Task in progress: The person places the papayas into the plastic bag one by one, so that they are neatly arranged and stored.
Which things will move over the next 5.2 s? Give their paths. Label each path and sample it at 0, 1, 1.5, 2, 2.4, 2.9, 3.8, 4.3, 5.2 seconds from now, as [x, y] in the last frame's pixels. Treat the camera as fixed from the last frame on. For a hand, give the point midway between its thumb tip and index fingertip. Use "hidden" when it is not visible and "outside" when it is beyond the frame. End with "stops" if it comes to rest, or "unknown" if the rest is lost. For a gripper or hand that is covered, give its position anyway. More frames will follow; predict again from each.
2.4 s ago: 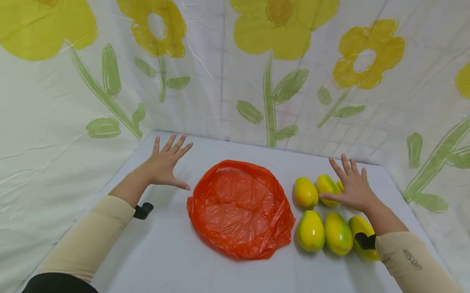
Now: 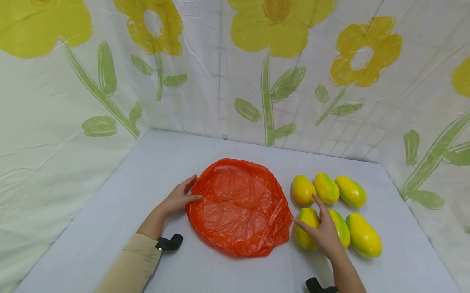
yellow-green papaya: [306, 229] [304, 228] [305, 228] [304, 225] [303, 222] [304, 217] [265, 181] [238, 172] [220, 178]
right hand: [301, 206] [300, 212] [301, 213] [301, 209] [301, 206] [302, 202] [263, 167] [237, 159] [216, 166]

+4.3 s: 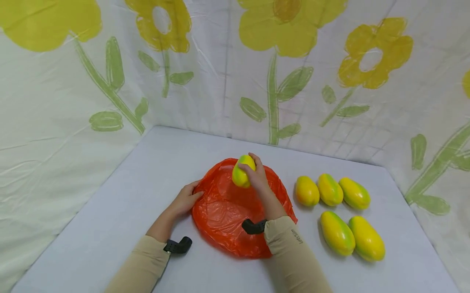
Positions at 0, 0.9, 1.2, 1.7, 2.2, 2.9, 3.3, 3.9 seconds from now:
yellow-green papaya: [243, 172] [224, 178] [221, 179] stops
right hand: [242, 159] [221, 166] [219, 166] [218, 170] [217, 170] [220, 167] [224, 168] [233, 165]

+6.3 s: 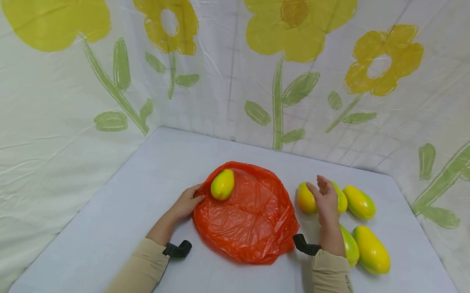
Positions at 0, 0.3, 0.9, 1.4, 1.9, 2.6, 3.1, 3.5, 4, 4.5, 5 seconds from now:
yellow papaya: [306, 198] [304, 196] [299, 194] [299, 194] [299, 195] [302, 194] [303, 195] [303, 194] [297, 182] [273, 177] [255, 177]
right hand: [311, 178] [312, 184] [301, 186] [298, 185] [298, 187] [303, 185] [303, 186] [303, 185] [297, 174] [271, 168] [253, 168]

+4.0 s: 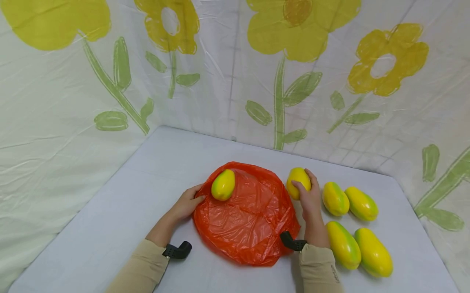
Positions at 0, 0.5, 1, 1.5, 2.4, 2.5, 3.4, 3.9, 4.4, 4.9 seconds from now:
yellow papaya: [298, 183] [274, 177] [256, 178] [248, 180] [243, 183] stops
right hand: [298, 175] [272, 169] [254, 169] [245, 171] [240, 174] [240, 175] [241, 174] [243, 173] [253, 172] [272, 174]

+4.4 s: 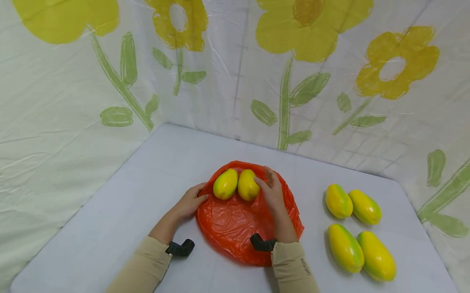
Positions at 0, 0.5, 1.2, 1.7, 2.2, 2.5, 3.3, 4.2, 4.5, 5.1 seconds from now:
yellow-green papaya: [346, 248] [346, 248] [346, 248] [346, 248] [346, 248] [344, 248] [338, 243] stops
right hand: [257, 172] [277, 175] [311, 190] [334, 205] [345, 220] [346, 226] [329, 228] stops

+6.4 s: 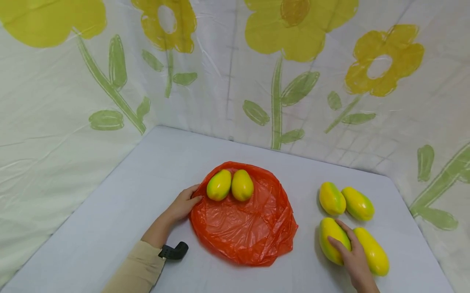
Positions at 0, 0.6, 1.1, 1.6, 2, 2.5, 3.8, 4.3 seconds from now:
yellow-green papaya: [334, 241] [330, 235] [312, 215] [289, 194] [278, 187] [269, 184] [264, 186] [263, 187]
right hand: [330, 225] [325, 221] [307, 202] [284, 183] [274, 176] [266, 173] [259, 176] [258, 178]

